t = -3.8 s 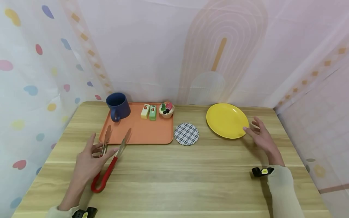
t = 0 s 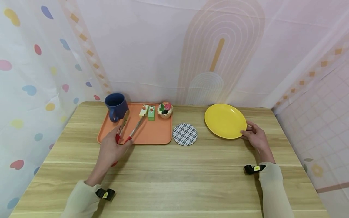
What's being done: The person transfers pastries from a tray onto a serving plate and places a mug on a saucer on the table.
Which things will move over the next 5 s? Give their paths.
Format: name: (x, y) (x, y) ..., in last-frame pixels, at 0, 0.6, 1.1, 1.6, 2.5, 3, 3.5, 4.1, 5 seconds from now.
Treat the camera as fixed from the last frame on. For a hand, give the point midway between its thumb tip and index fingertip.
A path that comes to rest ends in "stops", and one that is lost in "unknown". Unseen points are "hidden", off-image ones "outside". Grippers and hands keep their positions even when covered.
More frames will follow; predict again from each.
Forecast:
metal tongs with red handles: (125, 136) (128, 134) (130, 133) (131, 132) (131, 131) (130, 131) (129, 130) (133, 128) (144, 125)
yellow and white cake slice: (143, 111) (143, 111) (143, 111) (143, 111) (143, 111) (143, 110) (144, 107) (149, 105) (160, 103)
left hand: (120, 133) (123, 134) (125, 134) (127, 133) (126, 133) (126, 132) (125, 132) (130, 130) (139, 128)

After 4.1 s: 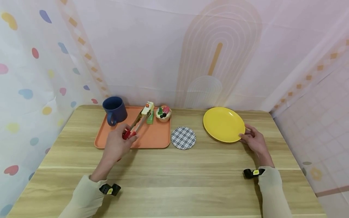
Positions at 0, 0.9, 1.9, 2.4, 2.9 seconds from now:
metal tongs with red handles: (131, 131) (142, 129) (153, 128) (159, 130) (164, 131)
yellow and white cake slice: (147, 108) (159, 106) (171, 106) (177, 109) (181, 112)
left hand: (128, 134) (137, 132) (149, 130) (155, 132) (159, 134)

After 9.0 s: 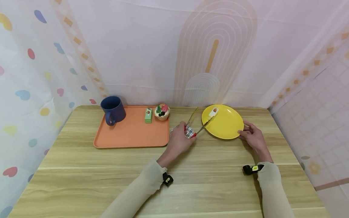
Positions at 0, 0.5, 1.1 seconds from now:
metal tongs with red handles: (191, 130) (185, 130) (177, 130)
left hand: (184, 132) (178, 133) (171, 132)

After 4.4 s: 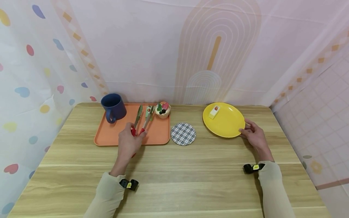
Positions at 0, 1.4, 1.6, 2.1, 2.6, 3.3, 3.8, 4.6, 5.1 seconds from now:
metal tongs with red handles: (139, 128) (140, 129) (139, 129) (137, 129) (136, 129) (138, 127) (141, 126) (151, 126) (158, 125)
green cake slice: (149, 112) (148, 112) (148, 112) (146, 111) (145, 110) (149, 106) (153, 105) (164, 105) (171, 104)
left hand: (134, 129) (135, 131) (135, 131) (133, 131) (132, 130) (134, 128) (137, 127) (147, 126) (154, 126)

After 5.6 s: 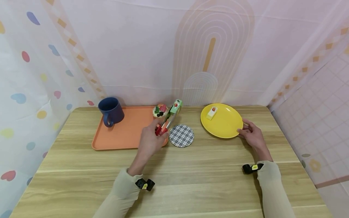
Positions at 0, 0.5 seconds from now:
metal tongs with red handles: (162, 128) (170, 130)
green cake slice: (176, 107) (183, 110)
left hand: (159, 126) (166, 131)

